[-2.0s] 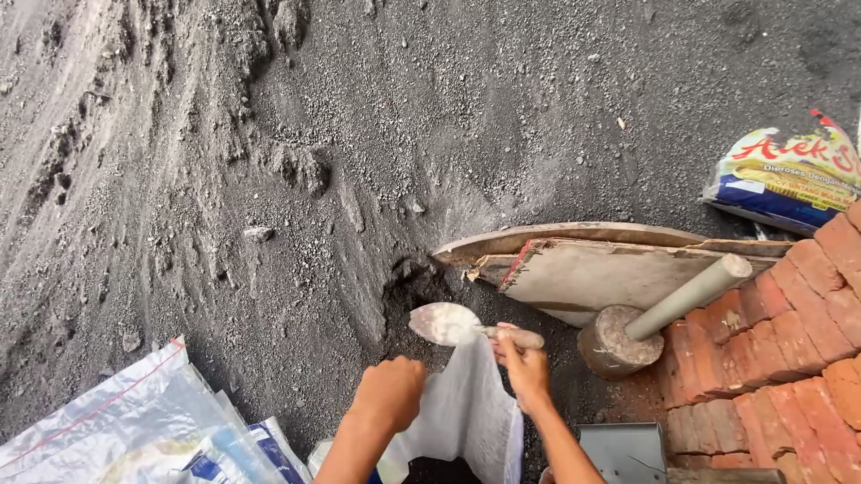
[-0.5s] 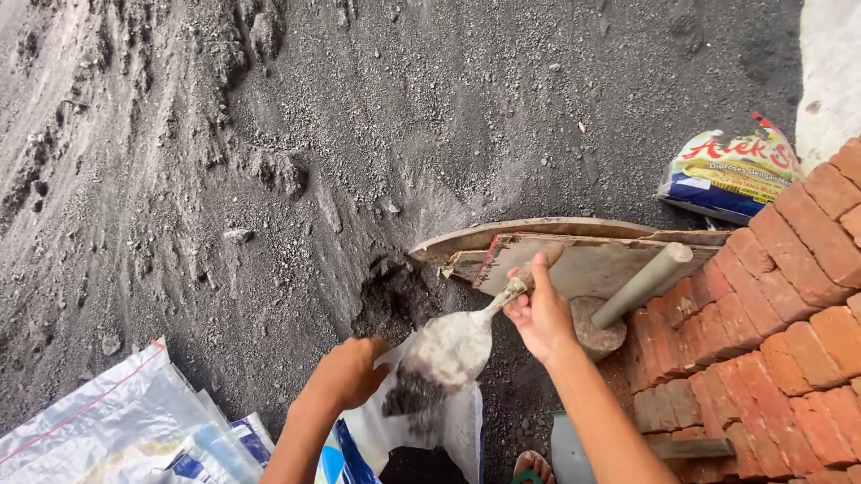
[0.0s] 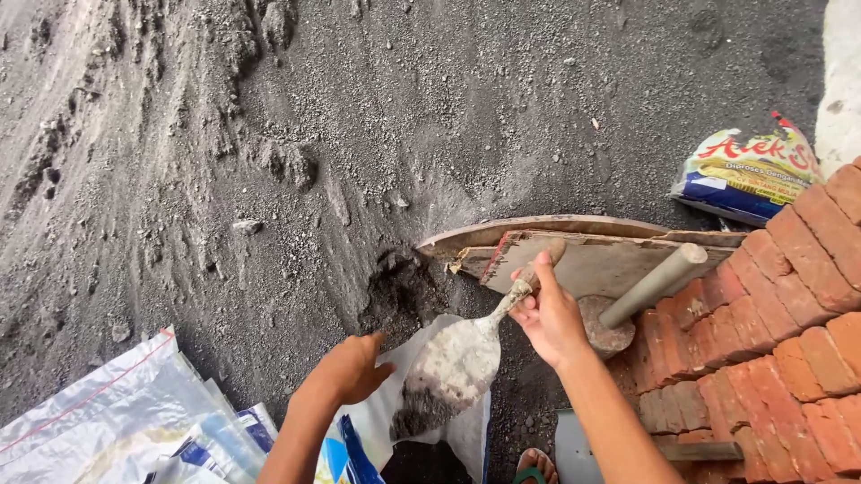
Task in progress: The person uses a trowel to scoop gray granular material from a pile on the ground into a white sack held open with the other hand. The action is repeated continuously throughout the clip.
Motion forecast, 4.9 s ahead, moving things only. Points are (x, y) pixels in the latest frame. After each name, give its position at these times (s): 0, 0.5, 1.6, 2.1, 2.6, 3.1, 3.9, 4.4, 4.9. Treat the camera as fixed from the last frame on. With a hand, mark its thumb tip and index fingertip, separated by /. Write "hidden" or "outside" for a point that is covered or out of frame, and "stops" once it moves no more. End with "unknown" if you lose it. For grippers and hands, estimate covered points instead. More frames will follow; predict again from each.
metal trowel with wooden handle: (472, 343) (482, 350) (488, 335) (485, 332) (490, 345) (493, 345) (482, 339) (481, 336) (489, 340)
left hand: (392, 366)/(382, 336) (427, 351)/(429, 290) (391, 360)/(396, 350) (389, 360)/(388, 366) (415, 363)/(416, 314) (392, 374)/(399, 355) (379, 366)/(379, 317) (378, 367)/(383, 355) (396, 361)/(400, 324)
right hand: (543, 254)/(511, 275) (539, 257)/(511, 279) (554, 250)/(525, 270) (555, 251)/(525, 268) (560, 253)/(525, 277) (560, 252)/(526, 275) (552, 258)/(519, 275) (557, 256)/(521, 275) (560, 257)/(530, 272)

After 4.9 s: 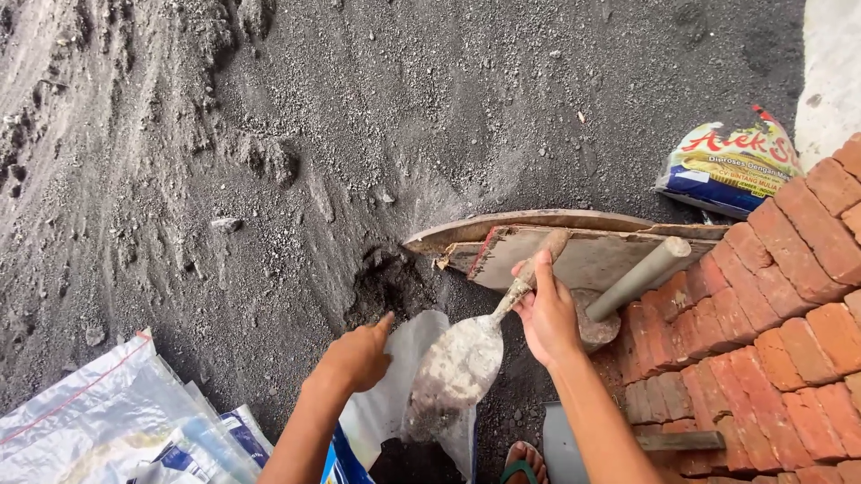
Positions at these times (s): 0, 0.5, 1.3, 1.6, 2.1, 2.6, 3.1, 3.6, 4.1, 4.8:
metal trowel with wooden handle: (478, 337) (474, 343) (464, 340) (500, 314) (449, 285) (435, 310) (450, 295) (490, 281) (472, 332) (478, 330)
white woven sack with blue print: (400, 419) (398, 421) (395, 418) (401, 414) (414, 405) (414, 397) (403, 401) (406, 406) (402, 428) (392, 422)
left hand: (385, 359)/(389, 322) (382, 369)/(389, 357) (368, 361)/(366, 373) (380, 359)/(378, 322) (407, 362)/(415, 314) (374, 374)/(371, 379) (347, 365)/(349, 381) (372, 354)/(375, 373) (396, 359)/(402, 327) (382, 359)/(378, 358)
right hand: (548, 254)/(519, 268) (539, 253)/(506, 274) (521, 281)/(493, 282) (592, 247)/(564, 260) (477, 283)/(471, 277) (463, 320)/(460, 309) (506, 292)/(493, 289) (588, 227)/(556, 241) (544, 244)/(512, 267) (546, 241)/(515, 262)

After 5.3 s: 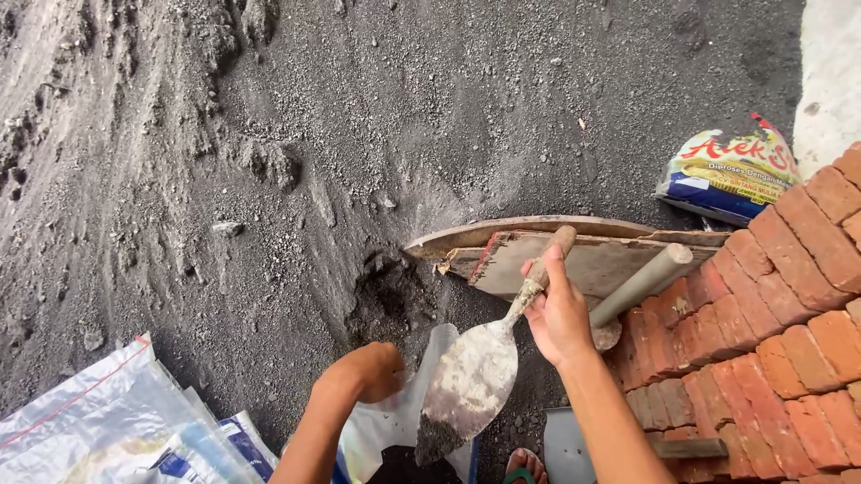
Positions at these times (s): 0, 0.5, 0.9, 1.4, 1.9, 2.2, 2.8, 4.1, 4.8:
metal trowel with wooden handle: (491, 346) (483, 337) (482, 333) (479, 327) (483, 330) (480, 334) (503, 321) (425, 317) (488, 268)
white woven sack with blue print: (404, 426) (400, 431) (401, 436) (397, 432) (397, 423) (399, 419) (408, 421) (414, 407) (410, 410)
left hand: (382, 379)/(389, 392) (407, 368)/(411, 342) (385, 382)/(391, 374) (376, 373)/(385, 365) (384, 370)/(385, 348) (404, 366)/(400, 329) (398, 368)/(400, 365) (398, 385)/(384, 389) (393, 375)/(386, 357)
right hand: (553, 250)/(524, 270) (551, 246)/(516, 268) (557, 244)/(520, 266) (551, 241)/(513, 263) (545, 242)/(511, 263) (542, 251)/(506, 270) (601, 251)/(558, 256) (459, 318)/(454, 311) (584, 239)/(547, 244)

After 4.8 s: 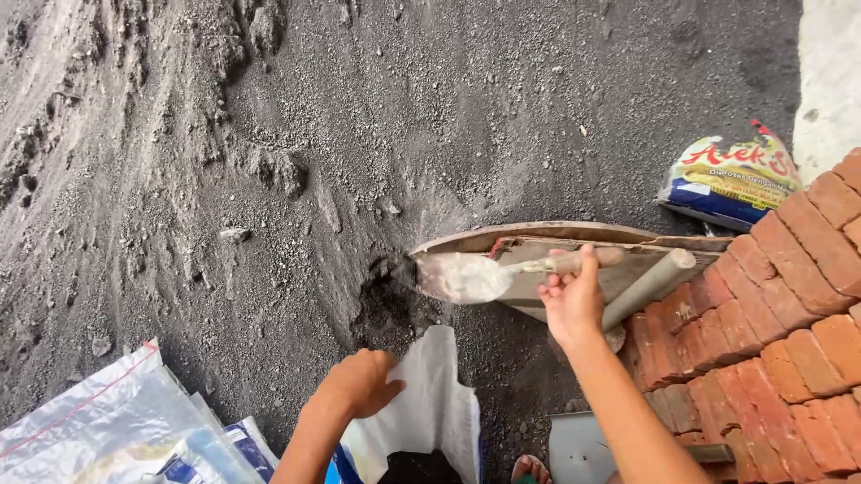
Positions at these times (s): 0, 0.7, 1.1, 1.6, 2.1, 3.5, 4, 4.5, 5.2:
metal trowel with wooden handle: (492, 276) (494, 350) (498, 340) (506, 337) (524, 305) (458, 334) (469, 322) (489, 295) (495, 320)
white woven sack with blue print: (417, 418) (399, 433) (406, 435) (410, 431) (417, 424) (427, 418) (421, 422) (414, 427) (411, 429)
left hand: (400, 383)/(392, 365) (361, 394)/(367, 388) (393, 374)/(401, 370) (401, 377)/(409, 370) (379, 384)/(384, 394) (400, 403)/(388, 417) (376, 391)/(375, 409) (360, 397)/(357, 417) (374, 371)/(359, 390)
right hand: (587, 246)/(551, 251) (572, 263)/(539, 281) (583, 266)/(542, 280) (608, 269)/(566, 272) (630, 270)/(604, 279) (471, 355)/(484, 376) (495, 345)/(493, 348) (544, 309)/(532, 311) (595, 261)/(587, 267)

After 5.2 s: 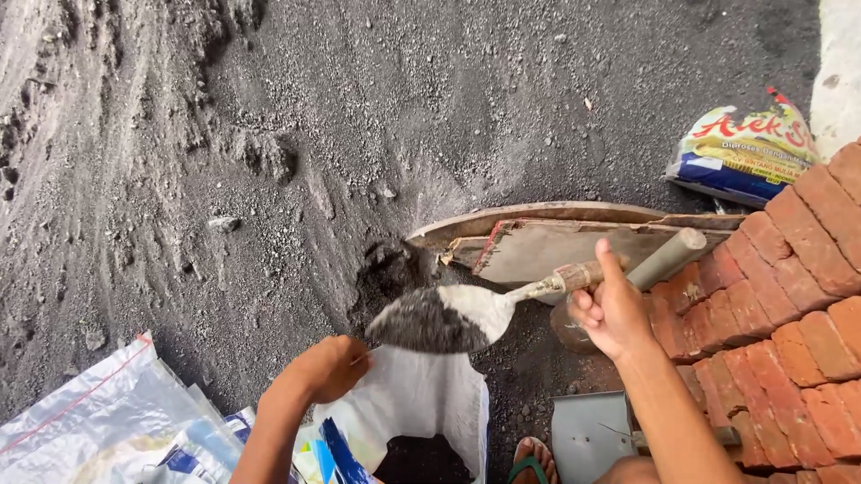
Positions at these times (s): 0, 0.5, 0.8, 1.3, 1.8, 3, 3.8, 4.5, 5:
metal trowel with wooden handle: (491, 307) (500, 342) (496, 348) (493, 344) (477, 372) (460, 310) (459, 318) (494, 270) (497, 296)
white woven sack with blue print: (406, 418) (401, 429) (395, 430) (399, 424) (397, 418) (413, 390) (420, 397) (409, 411) (408, 414)
left hand: (367, 359)/(352, 379) (364, 364)/(356, 380) (363, 364)/(357, 381) (368, 363)/(371, 378) (375, 348)/(384, 349) (343, 383)/(355, 398) (386, 381)/(380, 394) (349, 383)/(361, 400) (375, 365)/(374, 380)
right hand: (597, 243)/(589, 249) (596, 259)/(562, 290) (583, 271)/(551, 298) (570, 266)/(545, 287) (521, 348)/(510, 349) (488, 322)/(481, 319) (494, 331)/(483, 331) (590, 256)/(555, 266) (602, 229)/(553, 261)

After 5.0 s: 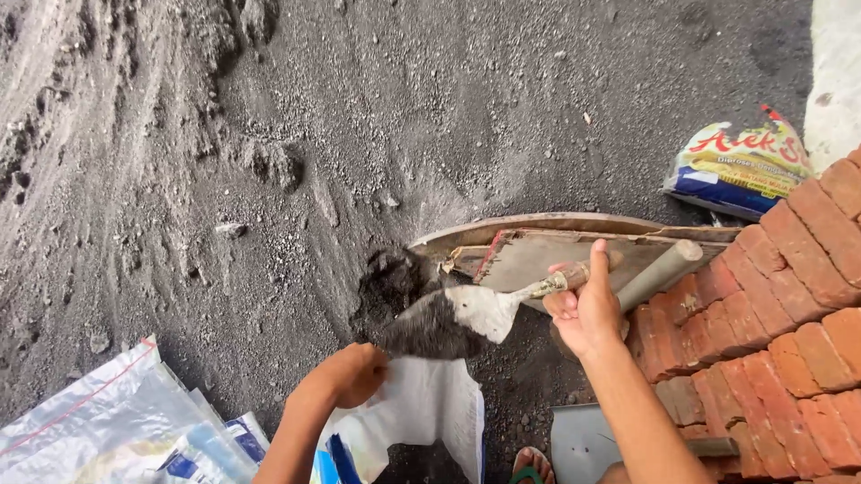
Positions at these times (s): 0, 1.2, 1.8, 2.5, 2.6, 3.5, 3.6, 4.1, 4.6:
metal trowel with wooden handle: (498, 305) (496, 338) (488, 345) (498, 368) (514, 349) (499, 334) (492, 333) (478, 332) (476, 280)
white woven sack with blue print: (409, 422) (404, 434) (394, 433) (404, 436) (405, 432) (417, 396) (419, 392) (423, 404) (404, 414)
left hand: (376, 372)/(375, 387) (388, 374)/(394, 380) (364, 372)/(363, 389) (383, 382)/(378, 388) (368, 388)/(368, 395) (341, 397)/(350, 406) (363, 394)/(364, 385) (396, 383)/(394, 381) (353, 383)/(349, 403)
right hand: (600, 242)/(553, 272) (566, 251)/(529, 282) (556, 263)/(524, 294) (555, 335)/(540, 347) (603, 303)/(576, 314) (523, 354)/(522, 347) (518, 353)/(515, 347) (523, 357)/(510, 353) (572, 282)/(547, 292)

